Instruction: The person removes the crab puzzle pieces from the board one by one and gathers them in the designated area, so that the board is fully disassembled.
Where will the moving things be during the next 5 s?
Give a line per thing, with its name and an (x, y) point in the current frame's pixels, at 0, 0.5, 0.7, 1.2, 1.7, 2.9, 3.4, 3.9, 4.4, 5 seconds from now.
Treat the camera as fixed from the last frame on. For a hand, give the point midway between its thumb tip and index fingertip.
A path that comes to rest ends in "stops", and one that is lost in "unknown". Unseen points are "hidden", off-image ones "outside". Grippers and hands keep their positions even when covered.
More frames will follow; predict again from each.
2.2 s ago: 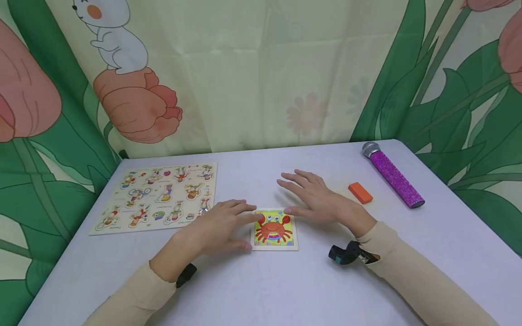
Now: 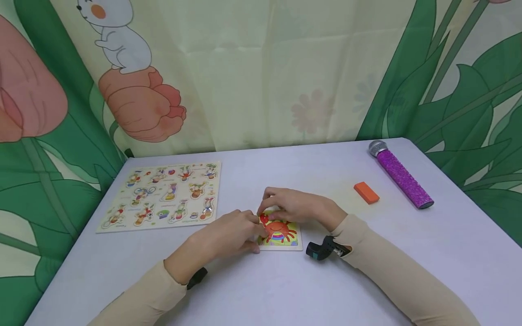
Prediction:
left hand: (266, 247) (264, 246) (264, 246) (267, 244) (281, 250) (285, 252) stops

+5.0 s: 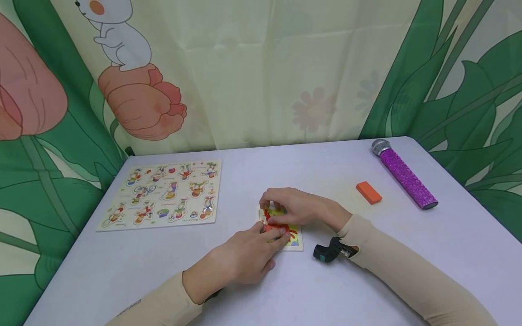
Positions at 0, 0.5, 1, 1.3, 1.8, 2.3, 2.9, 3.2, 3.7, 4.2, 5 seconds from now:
crab claw puzzle piece: (267, 214) (269, 211) (270, 208) (273, 206) (281, 194) (289, 187) (298, 186) (304, 186) (305, 189) (302, 196) (302, 196)
left hand: (285, 254) (285, 253) (285, 253) (286, 253) (284, 250) (281, 243) (275, 241) stops
right hand: (268, 216) (271, 213) (272, 211) (274, 208) (282, 197) (291, 190) (300, 189) (305, 188) (307, 191) (306, 195) (305, 196)

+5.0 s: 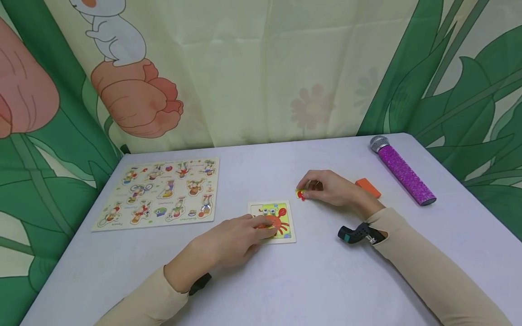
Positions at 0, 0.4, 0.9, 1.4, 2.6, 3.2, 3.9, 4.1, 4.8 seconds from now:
crab eyes puzzle piece: (269, 209) (269, 209) (269, 209) (269, 209) (266, 208) (266, 208) (265, 204) (265, 200) (270, 195)
right hand: (304, 194) (304, 193) (286, 195) (272, 204) (265, 213) (267, 214) (266, 209) (266, 207) (274, 199)

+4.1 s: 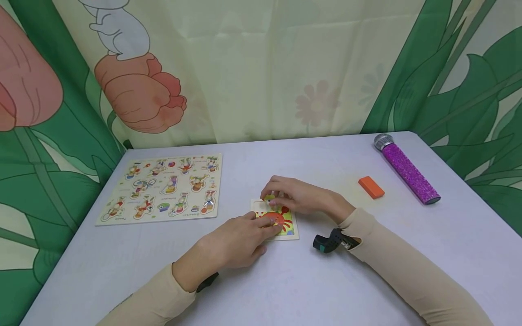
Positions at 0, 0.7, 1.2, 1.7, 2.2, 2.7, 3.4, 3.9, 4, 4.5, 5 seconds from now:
crab eyes puzzle piece: (270, 197) (274, 192) (286, 189) (300, 185) (311, 183) (314, 184) (316, 187) stops
right hand: (269, 204) (277, 196) (288, 192) (301, 187) (312, 185) (316, 186) (318, 189) stops

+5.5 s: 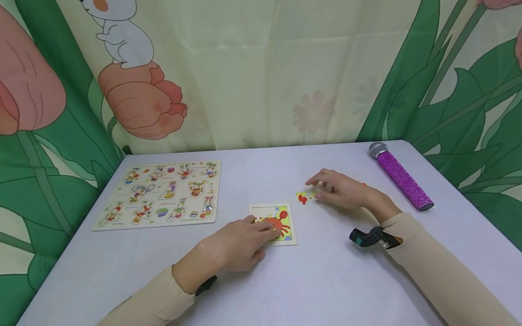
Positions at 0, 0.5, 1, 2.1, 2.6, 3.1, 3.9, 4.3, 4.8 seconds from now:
right hand: (314, 191) (302, 189) (288, 196) (275, 212) (280, 217) (282, 216) (282, 215) (285, 216) (287, 211)

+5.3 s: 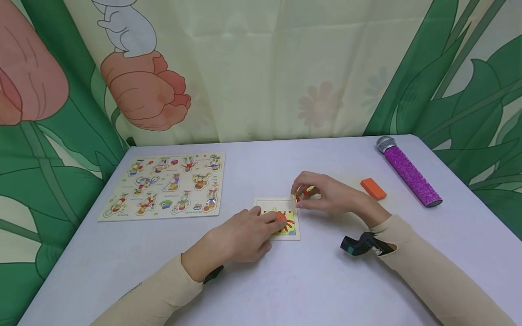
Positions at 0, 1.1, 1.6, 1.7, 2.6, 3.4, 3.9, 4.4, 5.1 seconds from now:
crab claw puzzle piece with blue corner: (297, 198) (321, 193) (329, 191) (330, 190) (340, 186) (340, 189) (340, 190) (338, 191) hidden
left hand: (281, 237) (281, 237) (281, 236) (281, 236) (280, 236) (281, 235) (280, 236) (278, 241) (284, 247)
right hand: (298, 201) (321, 195) (328, 192) (330, 191) (339, 189) (340, 192) (341, 192) (339, 193) (319, 191)

